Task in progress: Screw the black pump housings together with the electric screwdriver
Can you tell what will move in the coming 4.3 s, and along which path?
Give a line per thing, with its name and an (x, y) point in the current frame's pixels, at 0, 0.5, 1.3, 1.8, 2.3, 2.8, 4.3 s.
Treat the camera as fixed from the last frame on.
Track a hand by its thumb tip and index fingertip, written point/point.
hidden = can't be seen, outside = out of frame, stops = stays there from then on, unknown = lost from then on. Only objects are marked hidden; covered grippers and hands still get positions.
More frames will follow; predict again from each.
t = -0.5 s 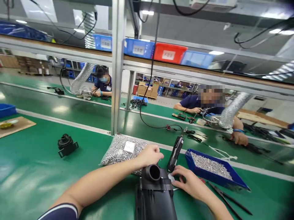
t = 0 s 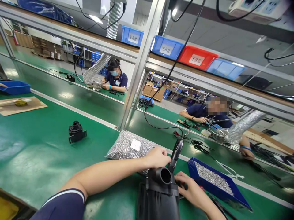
large black pump: (158, 197) (171, 205) (182, 203) (182, 203) (182, 203) (182, 203) (160, 190)
white label backing paper: (177, 185) (179, 186) (185, 171) (189, 170) (191, 168) (197, 144) (197, 144)
small silver sticker label: hidden hidden hidden hidden (182, 170) (187, 169) (168, 219)
left hand: (172, 161)/(166, 159) (189, 176)/(178, 177) (179, 177)/(181, 167) (177, 168)/(177, 169) (184, 170)/(171, 172) (175, 147)/(168, 128) (177, 160)/(171, 154)
right hand: (174, 186)/(170, 181) (179, 183)/(181, 184) (181, 178)/(182, 178) (182, 175)/(183, 176) (188, 175)/(183, 175) (190, 177)/(186, 175) (174, 219)/outside

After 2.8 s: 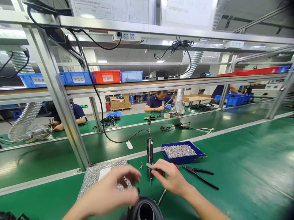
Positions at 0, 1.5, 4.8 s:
large black pump: (145, 211) (134, 211) hidden
small silver sticker label: (150, 166) outside hidden
left hand: (131, 155)/(123, 139) (134, 167)/(134, 162) unknown
right hand: (154, 172)/(151, 173) outside unknown

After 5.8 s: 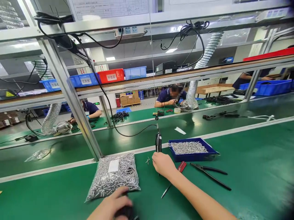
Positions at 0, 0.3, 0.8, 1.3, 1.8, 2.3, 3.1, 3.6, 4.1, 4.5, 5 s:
small black pump housing: (112, 193) (152, 188) stops
small silver screw: hidden hidden hidden hidden hidden (156, 178) (156, 187) (158, 192) stops
right hand: (155, 159)/(154, 161) (159, 159)/(157, 159) (151, 163)/(151, 164) (157, 169)/(154, 167) (158, 178)/(153, 169) (157, 181)/(154, 180) (156, 185)/(152, 184) (159, 191)/(158, 193) (158, 161)/(157, 163) (156, 163)/(155, 166) (156, 166)/(156, 169)

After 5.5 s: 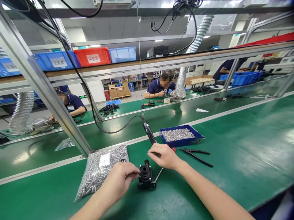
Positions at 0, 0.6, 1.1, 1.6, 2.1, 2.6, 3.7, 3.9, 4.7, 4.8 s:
small black pump housing: (146, 176) (146, 176) (146, 174) (145, 166) (144, 166) (137, 170) (144, 165) stops
black electric screwdriver: (151, 136) (151, 136) (152, 138) (156, 129) (152, 132) (143, 140) (150, 131) (150, 131) (146, 133) (147, 132)
left hand: (136, 173)/(142, 177) (138, 175)/(146, 164) (148, 182)/(146, 161) (147, 167)/(144, 159) (147, 168)/(141, 156) (145, 166)/(149, 166) (148, 167)/(144, 160) stops
right hand: (150, 153)/(149, 156) (150, 152)/(150, 155) (146, 126)/(148, 127) (151, 116)/(150, 123) (151, 118)/(147, 123) (147, 136)/(144, 134) (158, 120)/(143, 121) (157, 121)/(143, 124) (135, 133)/(139, 133) (135, 134)/(140, 134)

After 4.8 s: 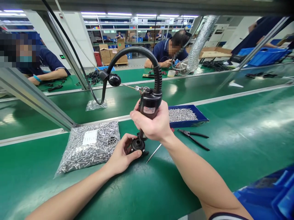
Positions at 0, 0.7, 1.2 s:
black electric screwdriver: (148, 112) (149, 116) (159, 116)

